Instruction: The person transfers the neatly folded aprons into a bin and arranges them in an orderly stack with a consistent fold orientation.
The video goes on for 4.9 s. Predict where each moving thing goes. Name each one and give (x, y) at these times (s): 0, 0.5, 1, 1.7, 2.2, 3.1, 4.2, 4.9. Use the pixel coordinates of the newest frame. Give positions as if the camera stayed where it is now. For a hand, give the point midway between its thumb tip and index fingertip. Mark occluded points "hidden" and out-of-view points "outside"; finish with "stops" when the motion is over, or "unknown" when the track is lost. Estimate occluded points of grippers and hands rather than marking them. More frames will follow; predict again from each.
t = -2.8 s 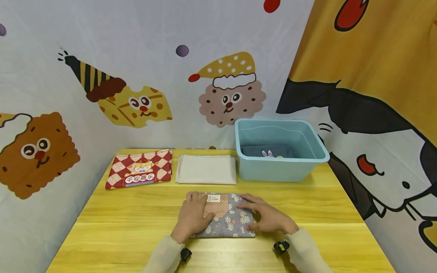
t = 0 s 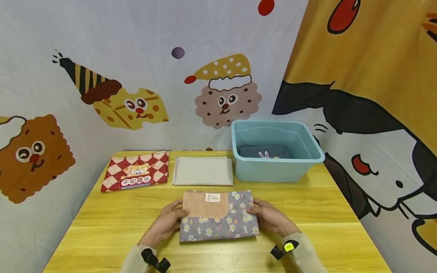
purple floral apron: (218, 216) (219, 207) (219, 203) (233, 183) (242, 173) (260, 150) (272, 137) (262, 153)
left hand: (189, 206) (187, 198) (187, 191) (200, 173) (210, 163) (232, 140) (245, 129) (239, 125)
right hand: (246, 205) (248, 198) (251, 190) (268, 176) (278, 167) (300, 144) (306, 130) (300, 136)

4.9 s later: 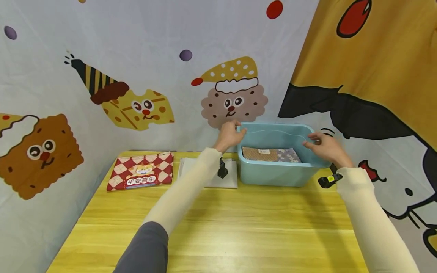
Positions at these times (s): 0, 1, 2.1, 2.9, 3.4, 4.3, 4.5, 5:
left hand: (245, 127) (234, 142) (207, 153) (193, 165) (198, 174) (199, 183) stops
right hand: (307, 139) (276, 147) (246, 162) (220, 173) (215, 179) (217, 189) stops

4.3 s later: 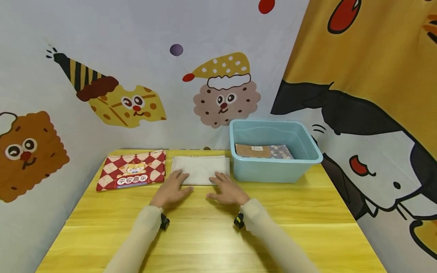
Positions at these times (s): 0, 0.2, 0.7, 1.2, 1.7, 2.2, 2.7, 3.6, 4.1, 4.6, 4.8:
white folded apron: (200, 170) (200, 170) (200, 171) (201, 176) (201, 182) (202, 189) (205, 198) (210, 206) stops
left hand: (192, 181) (191, 182) (191, 183) (192, 188) (192, 196) (193, 204) (195, 213) (198, 218) (185, 203) stops
right hand: (210, 187) (209, 187) (209, 189) (210, 194) (211, 202) (214, 210) (218, 218) (226, 223) (233, 206) (240, 199) (240, 199)

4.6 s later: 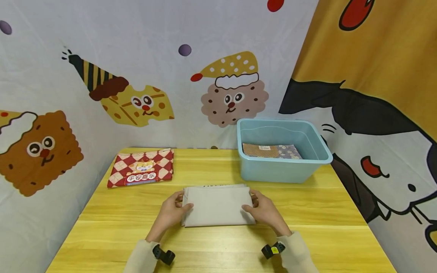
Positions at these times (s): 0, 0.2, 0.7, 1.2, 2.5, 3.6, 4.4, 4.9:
white folded apron: (218, 206) (218, 206) (219, 208) (218, 210) (220, 199) (231, 189) (248, 173) (258, 162)
left hand: (189, 199) (191, 200) (189, 201) (189, 206) (190, 187) (201, 177) (215, 162) (224, 152)
right hand: (247, 198) (247, 198) (249, 200) (247, 203) (252, 195) (267, 183) (287, 166) (296, 156)

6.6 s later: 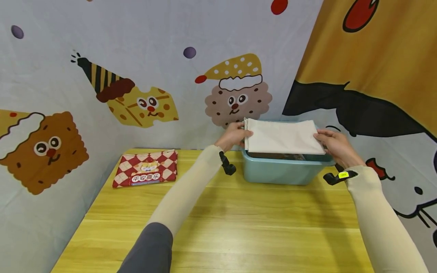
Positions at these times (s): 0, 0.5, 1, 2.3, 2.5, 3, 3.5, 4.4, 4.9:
white folded apron: (283, 137) (286, 135) (273, 152) stops
left hand: (253, 129) (257, 129) (251, 122) (238, 139) (231, 140) (208, 142) (188, 144) (155, 156) (142, 161)
right hand: (318, 132) (317, 131) (317, 131) (280, 142) (274, 144) (257, 150) unknown

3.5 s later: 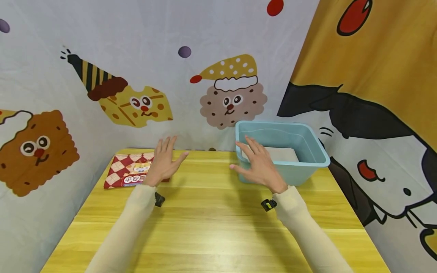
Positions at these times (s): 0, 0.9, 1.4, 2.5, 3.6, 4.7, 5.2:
red checkered apron: (136, 169) (136, 169) (136, 169) (140, 169) (145, 169) (154, 173) (160, 175)
left hand: (182, 145) (149, 156) (135, 162) (131, 174) (136, 175) (146, 179) (152, 181)

